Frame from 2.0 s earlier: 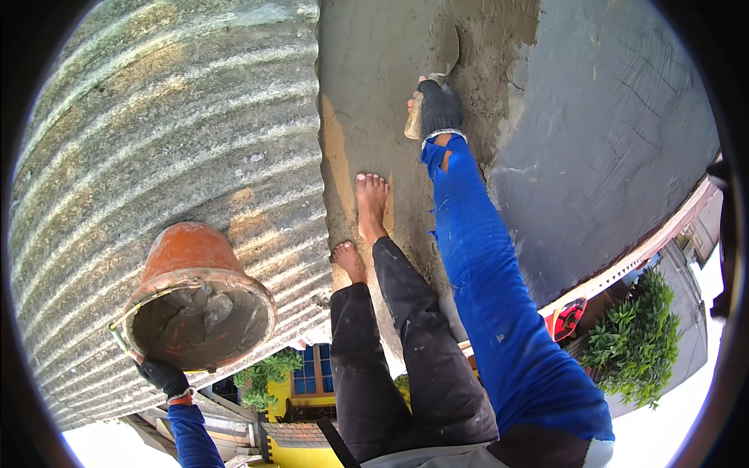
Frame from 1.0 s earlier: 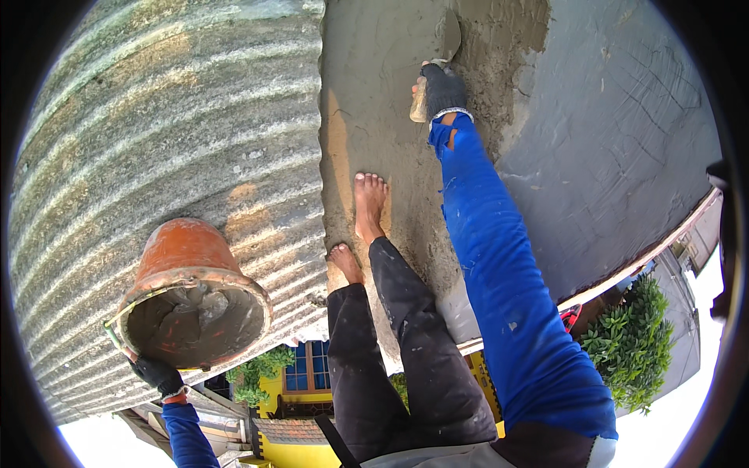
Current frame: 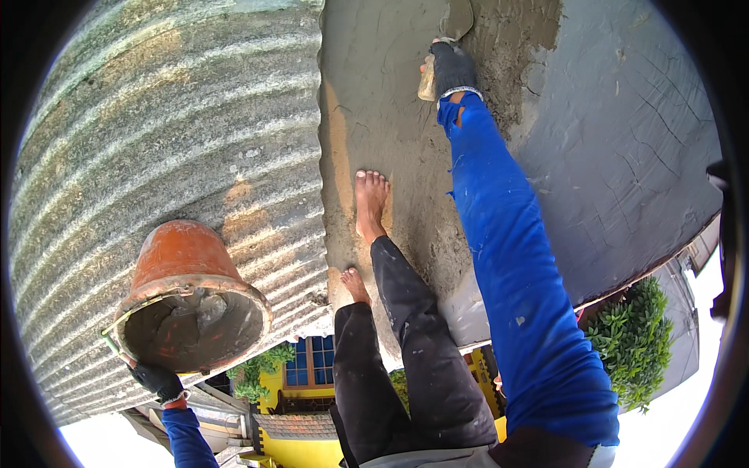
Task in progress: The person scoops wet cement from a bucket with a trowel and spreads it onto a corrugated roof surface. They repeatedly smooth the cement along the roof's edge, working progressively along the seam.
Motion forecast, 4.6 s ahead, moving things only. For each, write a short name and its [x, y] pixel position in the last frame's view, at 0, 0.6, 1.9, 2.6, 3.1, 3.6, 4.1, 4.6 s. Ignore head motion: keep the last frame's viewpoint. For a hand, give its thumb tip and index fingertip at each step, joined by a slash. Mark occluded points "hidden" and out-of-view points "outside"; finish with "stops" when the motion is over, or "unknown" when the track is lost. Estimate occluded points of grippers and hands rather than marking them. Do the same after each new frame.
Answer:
wooden-handled metal trowel: [449, 39] [481, 81] [434, 56] [463, 57] [477, 86] [466, 65] [464, 60] [463, 103]
left hand: [138, 358]/[122, 351] [143, 355]/[126, 348] [136, 356]/[120, 348] [127, 349]/[125, 334] [126, 343]/[132, 323] [130, 341]/[125, 327] [126, 344]/[134, 326] [129, 343]/[134, 325]
right hand: [435, 41]/[431, 48] [450, 79]/[451, 90] [417, 62]/[418, 68] [445, 60]/[446, 65] [458, 92]/[455, 102] [446, 73]/[453, 80] [444, 66]/[445, 72] [448, 110]/[447, 115]

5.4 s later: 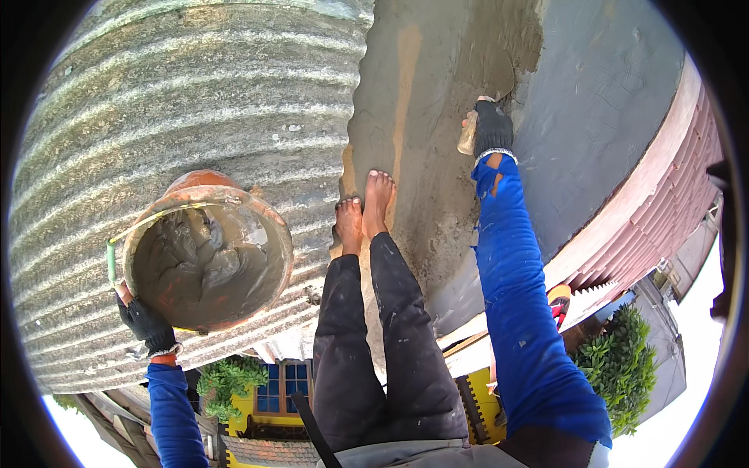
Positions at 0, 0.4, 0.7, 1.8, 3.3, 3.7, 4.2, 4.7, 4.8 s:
wooden-handled metal trowel: [491, 96] [435, 164] [287, 265] [266, 290] [361, 189] [455, 122] [474, 119] [490, 138] [494, 138]
left hand: [118, 289]/[131, 275] [124, 278]/[141, 263] [129, 270]/[147, 258] [129, 264]/[144, 256] [121, 267]/[135, 252] [115, 271]/[127, 259] stops
right hand: [478, 100]/[473, 107] [440, 226]/[467, 193] [359, 284]/[342, 247] [305, 284]/[287, 264] [372, 233]/[383, 206] [426, 136]/[432, 145] [460, 118]/[453, 127] [486, 140]/[466, 146] [490, 141]/[472, 145]

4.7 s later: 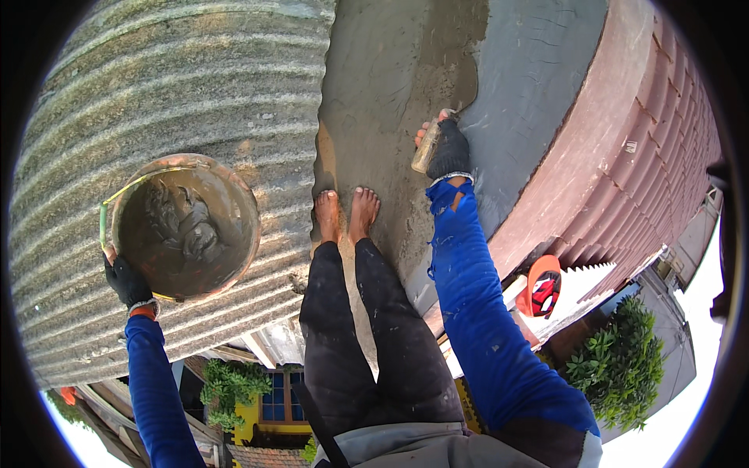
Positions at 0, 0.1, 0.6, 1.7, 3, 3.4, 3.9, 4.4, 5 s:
wooden-handled metal trowel: [452, 110] [455, 109] [454, 113] [468, 97] [459, 65] [438, 66] [471, 65] [454, 83] [443, 93]
right hand: [447, 111]/[430, 121] [450, 111]/[434, 119] [429, 116]/[428, 127] [452, 107]/[449, 118] [442, 61]/[437, 72] [422, 78]/[434, 79] [447, 69]/[455, 77] [430, 88]/[435, 92] [429, 96]/[431, 100]

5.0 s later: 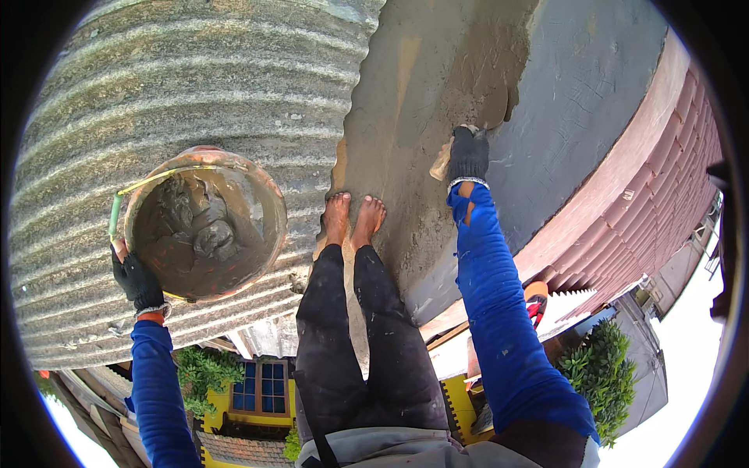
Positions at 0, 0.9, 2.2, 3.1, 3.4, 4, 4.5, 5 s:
wooden-handled metal trowel: [470, 123] [480, 118] [479, 95] [489, 117] [476, 118] [492, 103] [471, 155] [480, 90]
right hand: [457, 123]/[457, 127] [462, 121]/[468, 123] [456, 94]/[458, 97] [456, 115]/[469, 116] [442, 130]/[458, 126] [471, 100]/[472, 104] [450, 154]/[462, 155] [461, 84]/[464, 90]

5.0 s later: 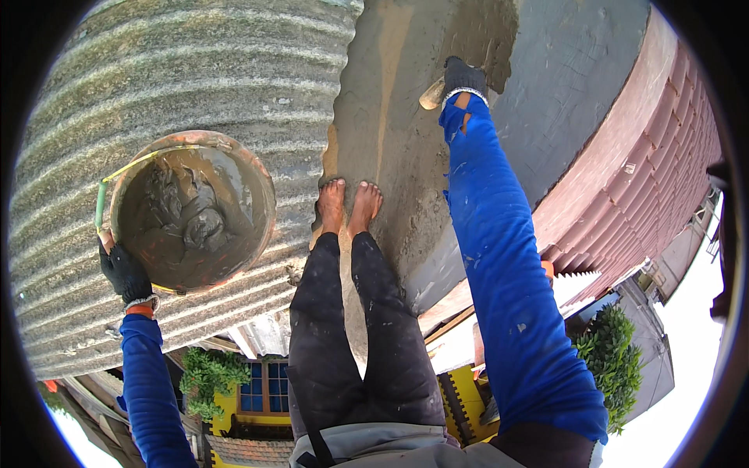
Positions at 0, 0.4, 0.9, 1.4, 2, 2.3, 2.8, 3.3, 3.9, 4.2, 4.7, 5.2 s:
orange bucket of wet cement: [192, 212] [194, 211] [197, 209] [201, 207] [208, 196] [189, 213] [184, 218] [190, 216] [200, 205] [196, 206] [183, 209] [186, 209]
wooden-handled metal trowel: [470, 66] [484, 68] [473, 96] [644, 173] [66, 313] [137, 222] [235, 218] [241, 249] [254, 260] [314, 193] [436, 124] [460, 135]
left hand: [103, 235]/[118, 224] [105, 236]/[120, 224] [106, 232]/[123, 221] [116, 224]/[131, 218] [145, 209]/[140, 201] [129, 212]/[138, 210] [120, 217]/[130, 213] [118, 216]/[132, 212] [114, 222]/[130, 212] [109, 225]/[121, 215] [101, 231]/[108, 222] [102, 231]/[114, 222]
right hand: [451, 59]/[455, 67] [454, 61]/[463, 66] [436, 117]/[460, 113] [428, 294]/[495, 172] [105, 344]/[93, 313] [185, 298]/[170, 249] [278, 223]/[254, 197] [290, 260]/[267, 234] [309, 271]/[294, 247] [335, 225]/[346, 195] [411, 129]/[418, 125] [451, 136]/[443, 140]

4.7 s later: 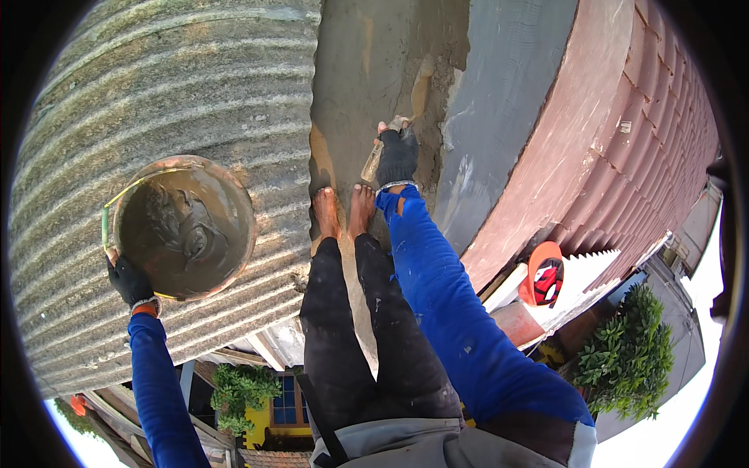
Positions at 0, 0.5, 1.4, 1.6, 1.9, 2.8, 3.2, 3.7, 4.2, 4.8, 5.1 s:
wooden-handled metal trowel: [407, 115] [433, 121] [442, 103] [444, 111] [446, 115] [273, 194] [211, 261] [226, 274] [341, 134] [404, 98] [431, 97]
left hand: [111, 251]/[118, 244] [112, 252]/[123, 243] [114, 250]/[125, 242] [114, 251]/[125, 241] [115, 252]/[124, 242] [116, 246]/[129, 238] [119, 242]/[134, 237] [120, 237]/[133, 229] [115, 246]/[126, 236] [104, 265]/[110, 256] [107, 257]/[118, 250]
right hand: [383, 124]/[391, 119] [424, 124]/[417, 130] [427, 106]/[424, 114] [441, 118]/[436, 124] [429, 124]/[426, 132] [330, 241]/[322, 197] [239, 249]/[233, 240] [269, 291]/[252, 267] [325, 184]/[338, 157] [391, 99]/[391, 104] [416, 100]/[412, 106]

